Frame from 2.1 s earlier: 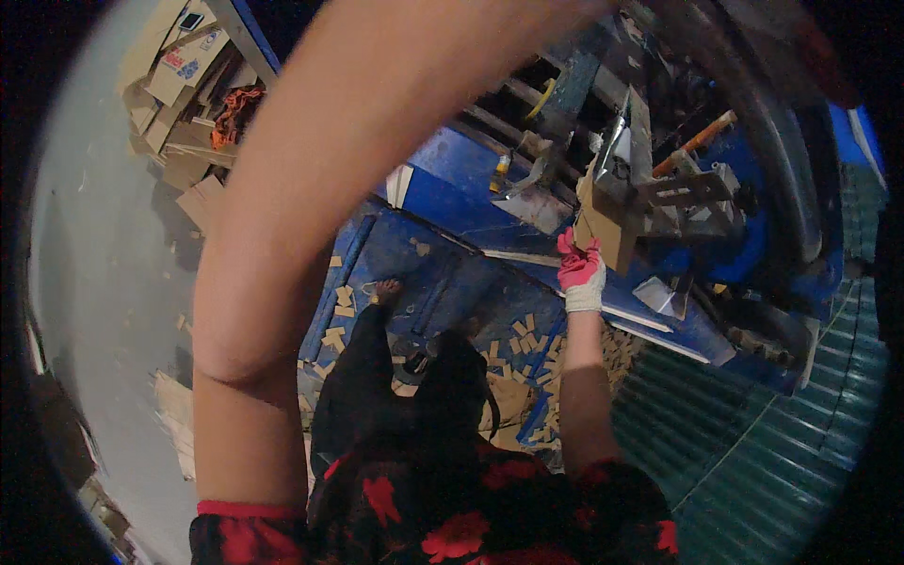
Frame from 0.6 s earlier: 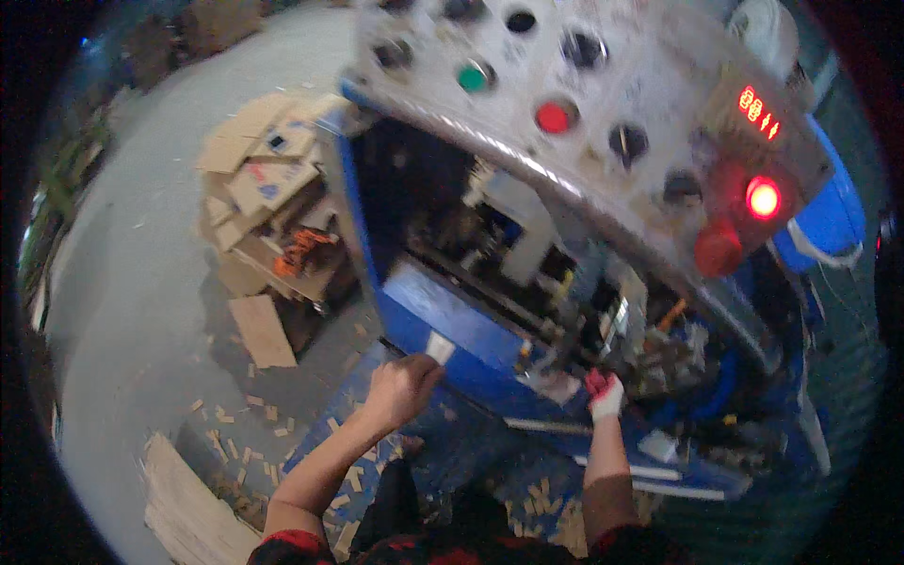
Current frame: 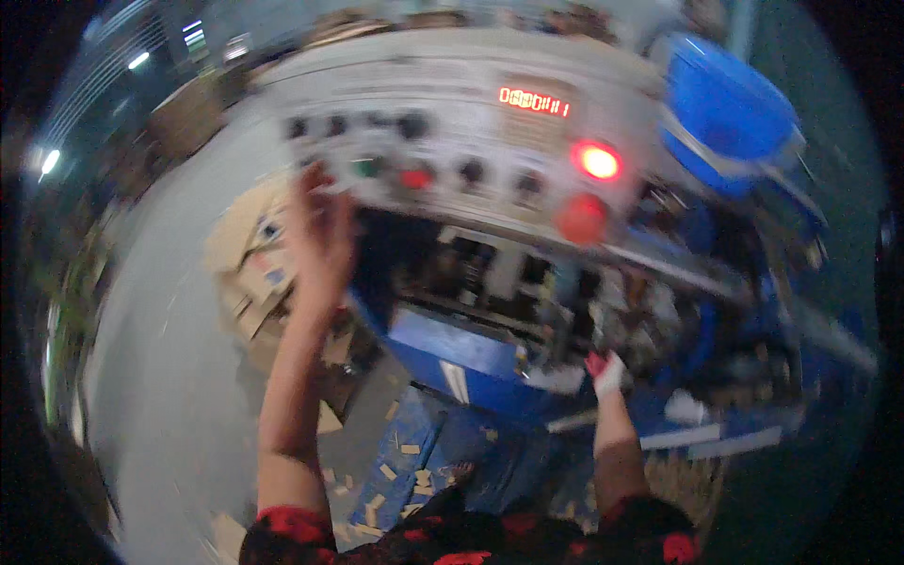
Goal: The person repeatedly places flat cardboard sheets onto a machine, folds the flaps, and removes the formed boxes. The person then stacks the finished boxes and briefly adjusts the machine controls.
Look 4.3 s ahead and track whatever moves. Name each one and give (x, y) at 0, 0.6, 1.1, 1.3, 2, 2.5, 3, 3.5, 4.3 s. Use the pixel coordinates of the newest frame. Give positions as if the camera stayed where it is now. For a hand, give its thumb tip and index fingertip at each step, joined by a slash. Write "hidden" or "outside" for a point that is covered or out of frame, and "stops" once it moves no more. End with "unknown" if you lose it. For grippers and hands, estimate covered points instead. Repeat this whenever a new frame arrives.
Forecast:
left hand: (346, 199)/(323, 167) (583, 276)/(581, 266) (619, 196)/(623, 210) (630, 192)/(637, 211) (652, 185)/(663, 195) (562, 293)/(569, 299) (555, 316)/(560, 322) (557, 308)/(563, 314) (429, 279)/(424, 271)
right hand: (609, 349)/(601, 345) (612, 401)/(614, 386) (680, 238)/(695, 254) (659, 226)/(677, 239) (666, 203)/(660, 209) (662, 207)/(659, 211) (664, 207)/(660, 209) (666, 204)/(661, 213) (703, 238)/(702, 232)

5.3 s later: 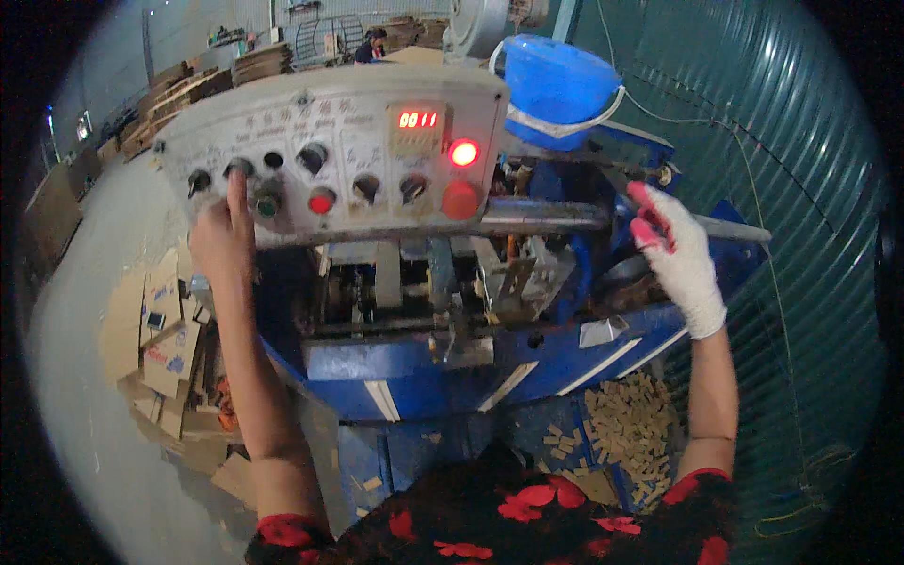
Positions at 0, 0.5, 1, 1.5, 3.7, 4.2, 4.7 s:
blue plastic bucket lid: (562, 61) (559, 57) (564, 39) (562, 54) hidden (557, 78) (557, 78)
left hand: (239, 181)/(243, 212) (554, 243)/(541, 232) (541, 228)/(531, 210) (545, 231)/(531, 220) outside outside (214, 562)/(214, 562)
right hand: (642, 226)/(642, 188) (561, 50)/(553, 41) (565, 28)/(553, 24) (569, 51)/(558, 38) (211, 496)/(207, 495) (435, 467)/(445, 471) (263, 459)/(261, 447)

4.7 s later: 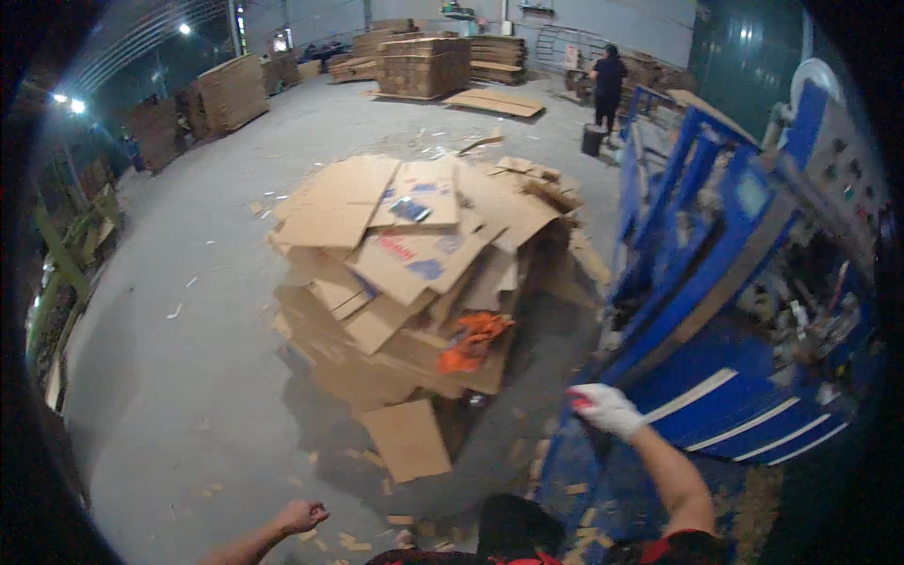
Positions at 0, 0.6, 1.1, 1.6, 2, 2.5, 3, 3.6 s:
left hand: (330, 512)/(324, 509) (220, 393)/(223, 393) (179, 381)/(182, 385) (203, 256)/(204, 260) (186, 279)/(186, 282) (243, 177)/(243, 179) (256, 194)/(254, 195) (339, 132)/(340, 135)
right hand: (577, 410)/(574, 395) (330, 389)/(338, 394) (238, 329)/(243, 330) (272, 365)/(275, 371) (231, 229)/(236, 230) (314, 113)/(323, 116) (356, 109)/(361, 95) (347, 177)/(348, 180)

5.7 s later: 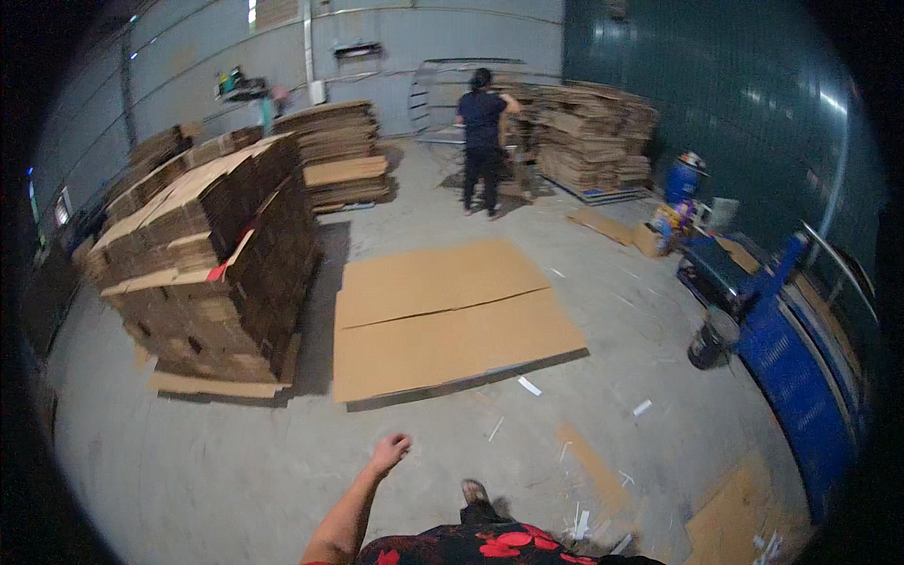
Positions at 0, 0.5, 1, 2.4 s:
left hand: (408, 440)/(410, 443) (326, 500)/(330, 505) (286, 532)/(292, 535) (192, 472)/(195, 476)
right hand: (552, 525)/(552, 528) (494, 375)/(492, 373) (362, 433)/(362, 432) (219, 334)/(223, 318)

